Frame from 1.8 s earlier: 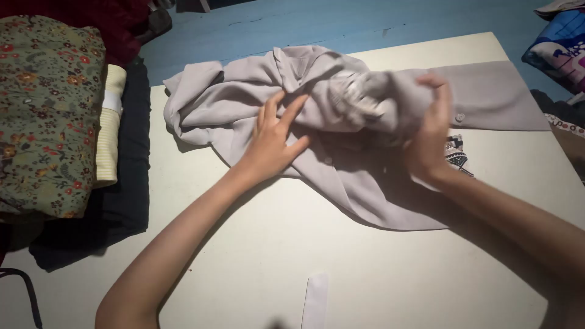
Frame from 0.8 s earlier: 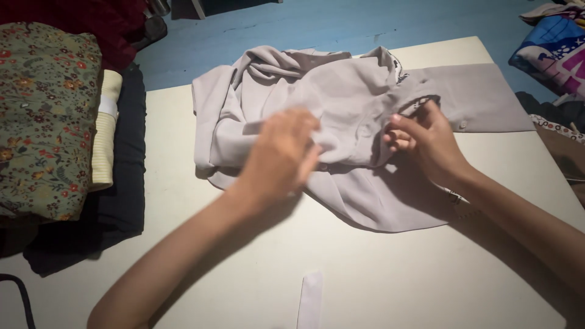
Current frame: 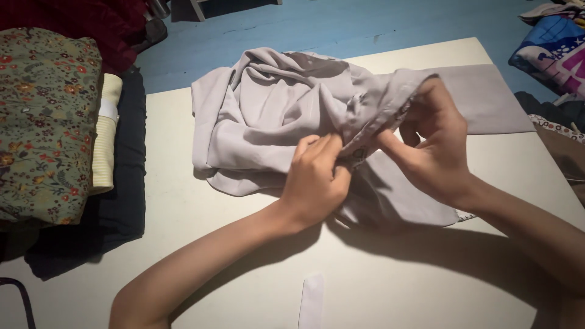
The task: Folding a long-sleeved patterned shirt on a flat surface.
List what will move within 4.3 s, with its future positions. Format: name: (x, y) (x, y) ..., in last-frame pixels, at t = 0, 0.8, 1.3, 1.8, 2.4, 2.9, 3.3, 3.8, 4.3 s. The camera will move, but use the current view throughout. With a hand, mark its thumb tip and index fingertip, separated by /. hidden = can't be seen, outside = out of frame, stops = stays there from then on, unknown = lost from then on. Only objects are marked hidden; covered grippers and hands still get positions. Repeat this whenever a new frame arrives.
light grey shirt with patterned yoke: (343, 126) (348, 133) (344, 130) (341, 134) (339, 144) (354, 144) (391, 107) (405, 72) (374, 65)
left hand: (338, 166)/(338, 156) (332, 203)/(341, 178) (327, 187)/(336, 169) (288, 200)/(304, 183) (217, 228)/(220, 204) (273, 199)/(258, 179) (323, 143)/(320, 124) (342, 83)/(332, 62) (276, 58)/(280, 46)
right hand: (376, 130)/(398, 107) (400, 101)/(411, 52) (351, 203)/(333, 180) (356, 217)/(344, 193) (335, 214)/(330, 205) (391, 173)/(391, 161) (439, 123)/(442, 113) (452, 65)/(459, 61) (402, 48)/(409, 36)

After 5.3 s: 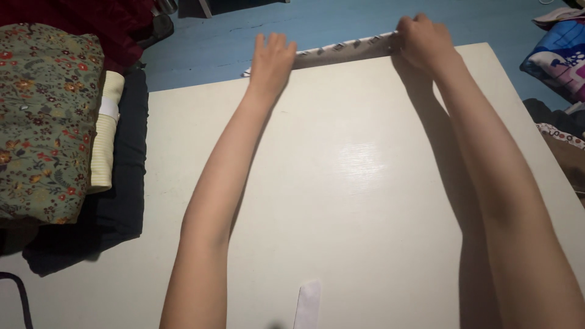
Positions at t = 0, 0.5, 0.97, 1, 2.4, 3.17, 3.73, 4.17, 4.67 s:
light grey shirt with patterned yoke: (347, 50) (386, 49) (462, 52) (457, 59) (310, 163) (318, 151) (364, 179) (357, 152) (340, 141)
left hand: (283, 56)/(288, 52) (307, 41)/(310, 36) (358, 48)/(363, 48) (350, 53)/(354, 53) (288, 263)/(279, 251) (278, 268)/(271, 258) (196, 289)/(202, 277) (190, 166)/(201, 169) (213, 157)/(201, 139)
right hand: (400, 40)/(403, 30) (445, 19)/(466, 17) unknown

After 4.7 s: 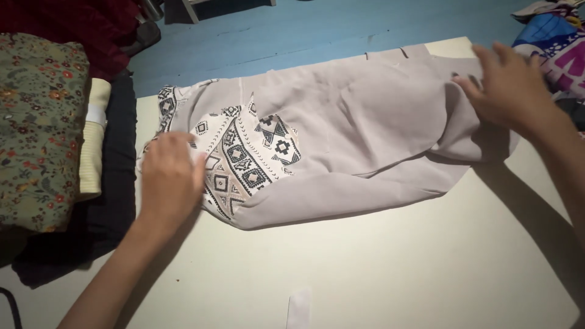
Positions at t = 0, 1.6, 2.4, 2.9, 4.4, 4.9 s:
light grey shirt with patterned yoke: (329, 142) (331, 172) (336, 167) (324, 159) (323, 158) (322, 165)
left hand: (204, 162)/(192, 144) (212, 223)/(202, 215) (149, 154)/(128, 138) (194, 164)/(179, 138) (267, 289)/(263, 240) (255, 305)/(246, 294)
right hand: (461, 80)/(481, 45) (560, 146)/(557, 132) (487, 73)/(499, 66) (421, 74)/(436, 56) (430, 174)/(435, 166) (493, 224)/(490, 217)

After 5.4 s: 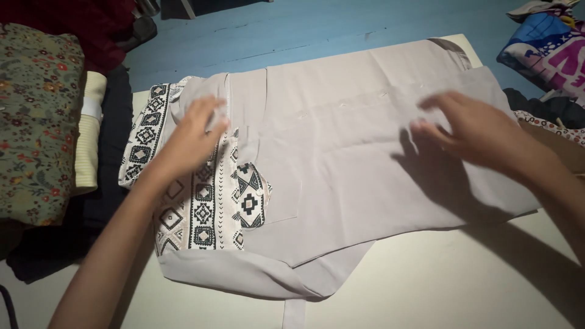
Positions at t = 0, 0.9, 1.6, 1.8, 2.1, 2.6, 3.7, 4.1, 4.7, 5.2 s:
light grey shirt with patterned yoke: (329, 160) (331, 144) (329, 150) (329, 150) (329, 150) (329, 150) (329, 150) (332, 158) (337, 161) (340, 164)
left hand: (226, 121)/(224, 103) (180, 85)/(175, 89) (253, 115)/(250, 90) (253, 115)/(250, 89) (254, 116)/(253, 90) (254, 117)/(257, 98) (257, 119)/(258, 99) (261, 133)/(259, 104) (160, 89)/(147, 84) (169, 81)/(143, 69)
right hand: (418, 129)/(426, 110) (445, 58)/(462, 38) (386, 84)/(389, 63) (370, 94)/(371, 66) (338, 140)/(333, 107) (339, 139)/(334, 108) (339, 141)/(335, 108) (343, 147)/(338, 114) (344, 152)/(337, 119) (346, 152)/(339, 120)

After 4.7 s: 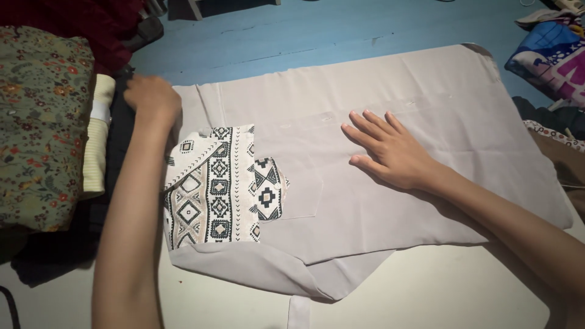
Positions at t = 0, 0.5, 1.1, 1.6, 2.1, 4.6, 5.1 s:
left hand: (168, 92)/(155, 86) (177, 83)/(151, 71) (195, 73)/(173, 47) (199, 56)/(194, 59) (187, 57)/(188, 41) (156, 62)/(164, 48) (184, 148)/(192, 138)

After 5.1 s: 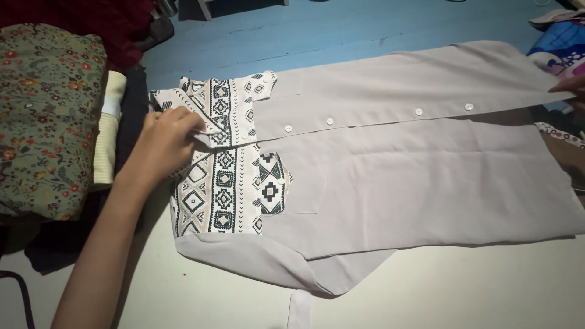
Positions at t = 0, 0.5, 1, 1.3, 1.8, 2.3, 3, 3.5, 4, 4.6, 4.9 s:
light grey shirt with patterned yoke: (347, 157) (345, 158) (347, 156) (347, 156) (346, 156) (349, 174) (347, 187) (348, 189) (347, 167) stops
left hand: (191, 138)/(198, 129) (192, 144)/(198, 134) (246, 132)/(246, 107) (272, 144)/(271, 111) (270, 151)/(269, 117) (270, 185)/(270, 149) (212, 72)/(195, 66) (208, 58)/(202, 61) (210, 45)/(199, 42) (212, 53)/(202, 46) (254, 89)/(240, 63)

